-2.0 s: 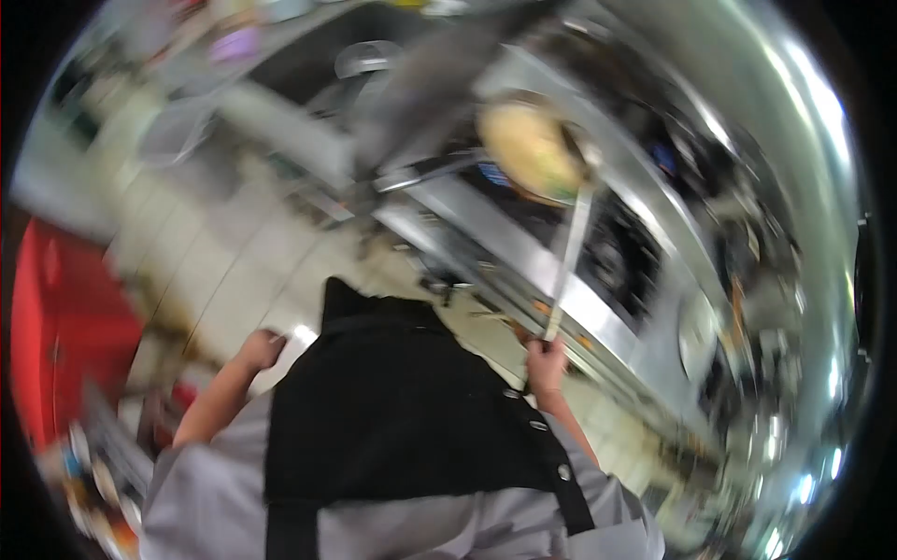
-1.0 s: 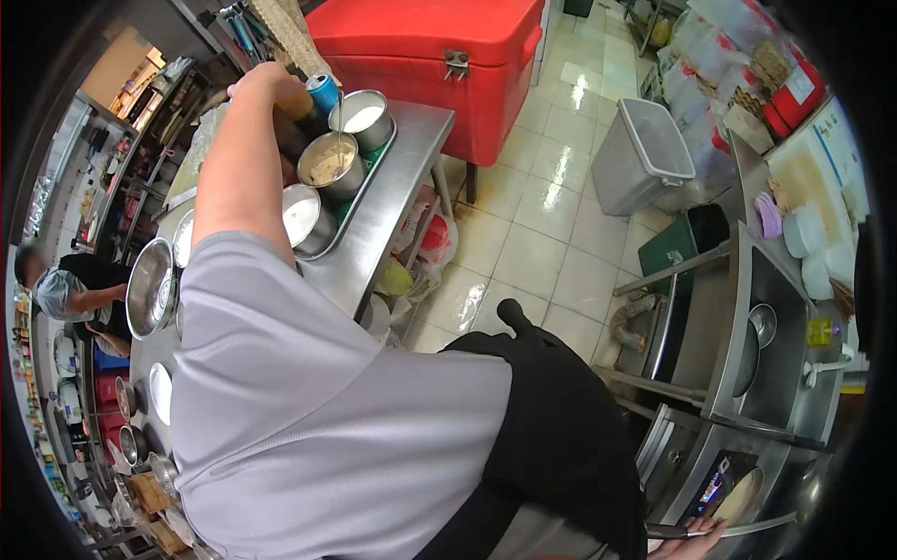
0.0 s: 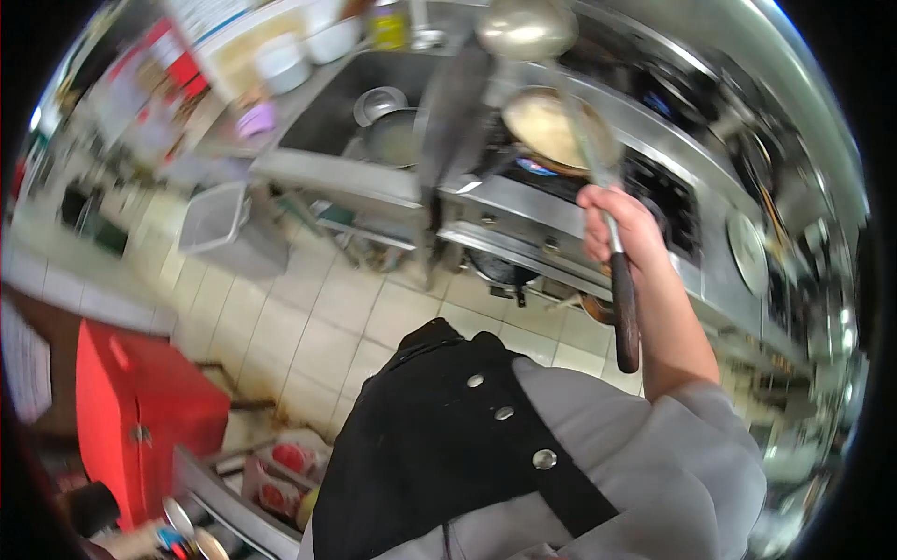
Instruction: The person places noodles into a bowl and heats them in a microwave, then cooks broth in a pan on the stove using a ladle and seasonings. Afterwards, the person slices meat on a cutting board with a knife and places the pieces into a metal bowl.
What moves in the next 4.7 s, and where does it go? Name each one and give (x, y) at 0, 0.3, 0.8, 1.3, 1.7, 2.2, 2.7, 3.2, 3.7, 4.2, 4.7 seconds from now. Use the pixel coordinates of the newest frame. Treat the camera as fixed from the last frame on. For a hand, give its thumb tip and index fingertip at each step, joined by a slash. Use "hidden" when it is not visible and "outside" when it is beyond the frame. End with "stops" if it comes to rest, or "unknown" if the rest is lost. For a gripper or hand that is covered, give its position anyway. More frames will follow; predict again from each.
long metal ladle with dark handle: (589, 154) (660, 191) (689, 199) (662, 186) (654, 174) (650, 171) (643, 179) (637, 187) (636, 173) (622, 163) (599, 164)
brown sauce squeeze bottle: (81, 510) (155, 327) (529, 134) (502, 129) (497, 125) (494, 124) (512, 60) (321, 184) (190, 420) (123, 535) outside
right hand: (595, 190)/(585, 201) (673, 227)/(653, 221) (700, 230)/(680, 227) (669, 211)/(654, 215) (666, 199)/(647, 203) (664, 198)/(644, 201) (652, 198)/(639, 204) (641, 200)/(634, 207) (637, 182)/(639, 194) (634, 176)/(628, 192) (587, 157)/(580, 172)

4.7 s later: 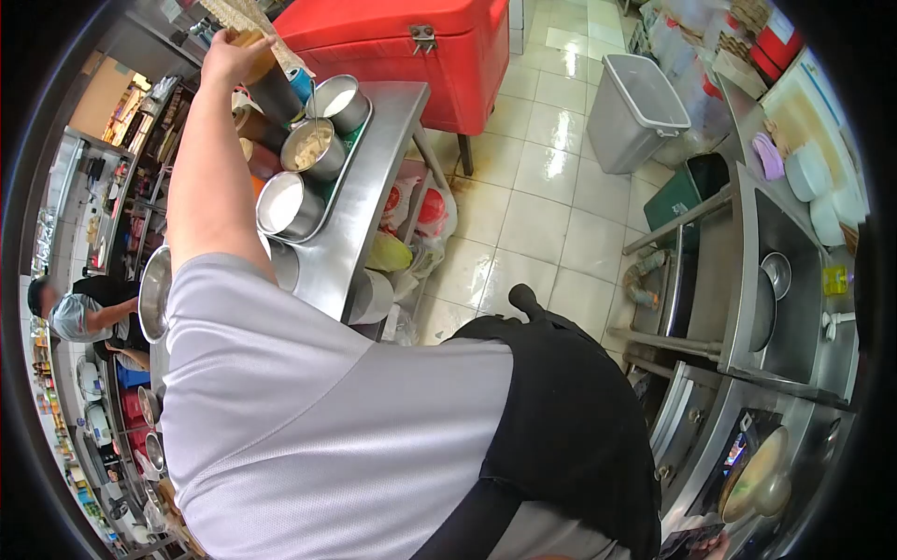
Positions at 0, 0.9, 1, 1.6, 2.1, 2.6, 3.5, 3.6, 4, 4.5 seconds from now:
long metal ladle with dark handle: (736, 532) (730, 541) (730, 537) (735, 541) outside outside outside outside outside hidden
brown sauce squeeze bottle: (266, 81) hidden hidden hidden hidden hidden hidden hidden (268, 108) (268, 108)
left hand: (275, 39)/(232, 37) (353, 20)/(333, 4) (348, 11)/outside (551, 41)/(541, 33) (596, 258)/(589, 250) (527, 319)/(516, 312) (520, 353)/(521, 342) (503, 389)/(493, 381) (526, 424)/(511, 415) (474, 415)/(461, 413)
right hand: (742, 522)/(734, 518) (716, 537)/(707, 539) (717, 532)/(708, 536) (727, 534)/(725, 524) (709, 551)/(705, 549) outside outside outside outside (762, 531)/(775, 523)

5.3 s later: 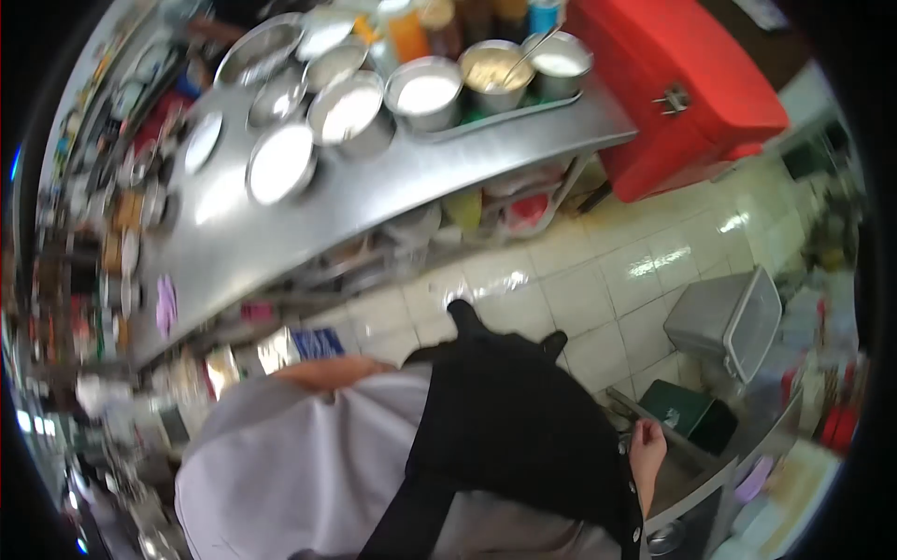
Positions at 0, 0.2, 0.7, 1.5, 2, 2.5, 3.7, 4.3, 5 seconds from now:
larger steel bowl: hidden hidden hidden hidden hidden (224, 384) (304, 464) (182, 350) hidden
small steel bowl: hidden hidden hidden hidden hidden hidden (197, 306) (267, 348) (235, 161)
left hand: (408, 397)/(401, 393) (442, 416)/(433, 414) (442, 467)/(438, 463) (196, 331)/(203, 329) (203, 318)/(205, 321) (231, 400)/(237, 401) (308, 481)/(310, 479) (184, 362)/(190, 361) (284, 427)/(286, 436)
right hand: (639, 427)/(638, 428) (668, 390)/(666, 393) (616, 242)/(614, 242) (229, 305)/(200, 293) (229, 306)/(202, 291) (192, 336)/(187, 338) (178, 346)/(176, 330) (228, 373)/(222, 371) (190, 339)/(176, 334)

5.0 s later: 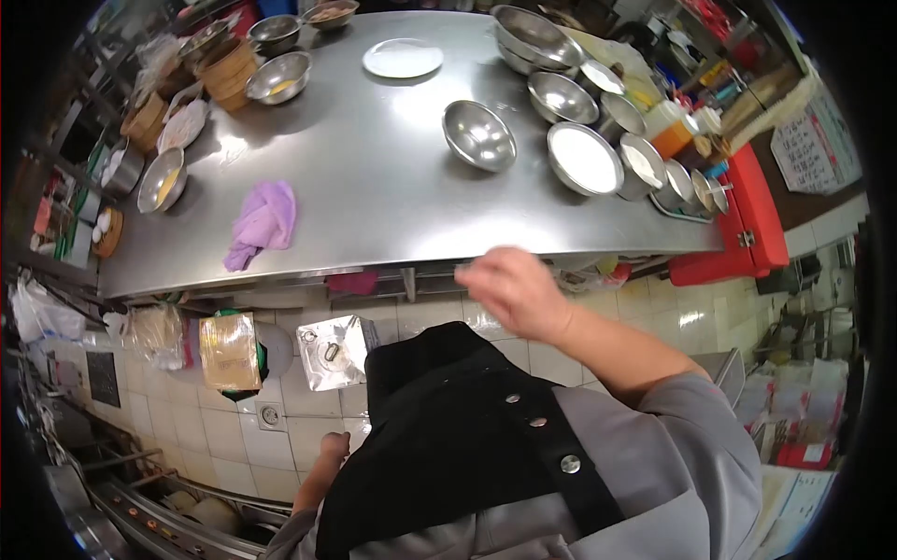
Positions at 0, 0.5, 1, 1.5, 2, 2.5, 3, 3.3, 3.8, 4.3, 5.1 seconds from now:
left hand: (349, 434)/(346, 445) (478, 359)/(466, 358) (758, 291)/(756, 289) (781, 199)/(778, 186) (761, 184)/(757, 172) (754, 177)/(751, 165) (750, 177)/(747, 170) (751, 175)/(750, 170) (745, 189)/(747, 198) (748, 166)/(755, 179) (637, 60)/(637, 62)
right hand: (479, 293)/(467, 277) (687, 361)/(688, 366) (725, 351)/(724, 359) (750, 366)/(747, 369) (796, 324)/(796, 323) (778, 280)/(777, 279) (766, 204)/(764, 204) (745, 180)/(743, 180) (710, 138)/(708, 140) (664, 70)/(662, 71) (600, 40)/(597, 42)

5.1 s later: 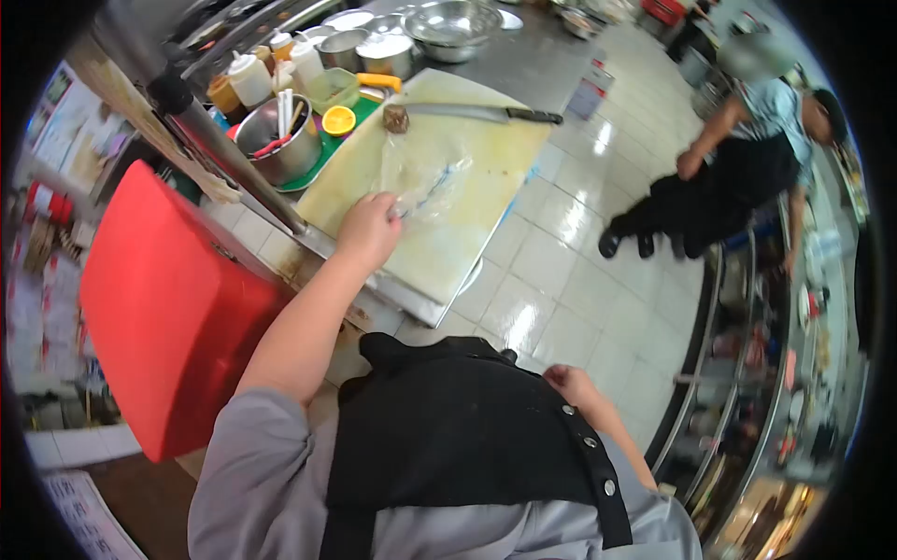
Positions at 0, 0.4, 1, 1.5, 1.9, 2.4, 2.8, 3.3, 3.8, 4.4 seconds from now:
small steel bowl: hidden hidden hidden hidden (424, 1) (424, 1) (424, 7) outside (439, 108) (430, 109)
clear plastic bag: (425, 172) (313, 75) (366, 77) (352, 102) stops
piece of brown meat: (397, 119) (397, 119) (397, 119) (389, 120) (413, 138) (412, 133) (408, 143) (405, 148) (437, 169) (436, 198)
left hand: (396, 217)/(389, 194) (313, 78)/(303, 65) (391, 95)/(363, 91) (408, 120)/(376, 119) (428, 133)/(403, 130) (422, 130)/(390, 125) (419, 140)/(388, 139) (416, 140)/(387, 140) (456, 172)/(423, 159) (450, 203)/(421, 185)
right hand: (547, 384)/(544, 380) (614, 256)/(609, 255) (564, 146)/(561, 144) (528, 59)/(527, 63) (522, 36)/(519, 40) (460, 12)/(453, 5) (445, 14)/(441, 16) outside (478, 114)/(467, 99) (534, 117)/(525, 108)

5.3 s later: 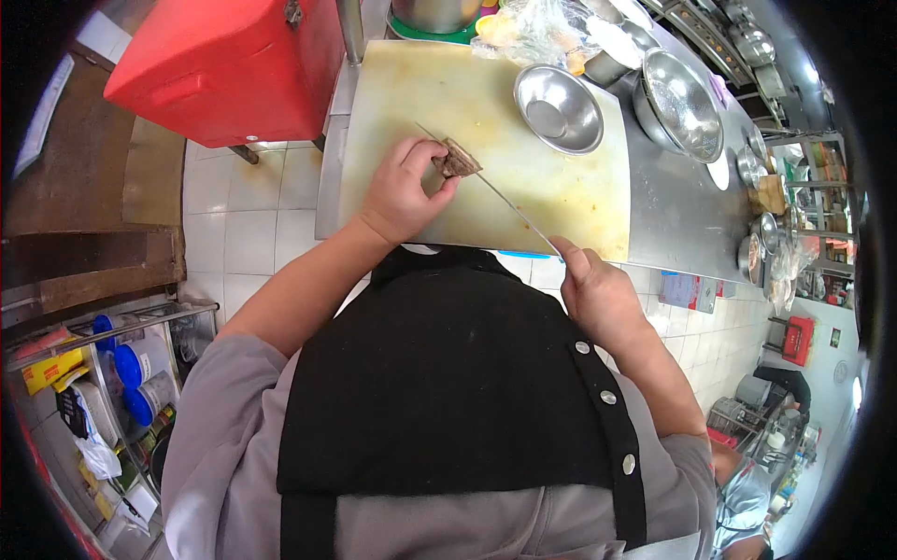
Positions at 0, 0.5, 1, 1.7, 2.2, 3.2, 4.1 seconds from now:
piece of brown meat: (455, 161) (456, 154) (459, 152) (465, 145) (465, 146) (471, 145) (477, 147)
kitchen knife with black handle: (512, 206) (504, 203) (501, 195) (496, 179) (502, 180) (521, 194) (522, 197)
left hand: (449, 179)/(440, 154) (453, 174)/(443, 157) (452, 172)/(445, 151) (463, 160)/(458, 137) stops
right hand: (572, 275)/(561, 240) (574, 282)/(562, 242) (568, 267)/(560, 240) (559, 249)/(554, 233) (565, 253)/(561, 242) (579, 258)/(573, 250) (566, 257)/(564, 239)

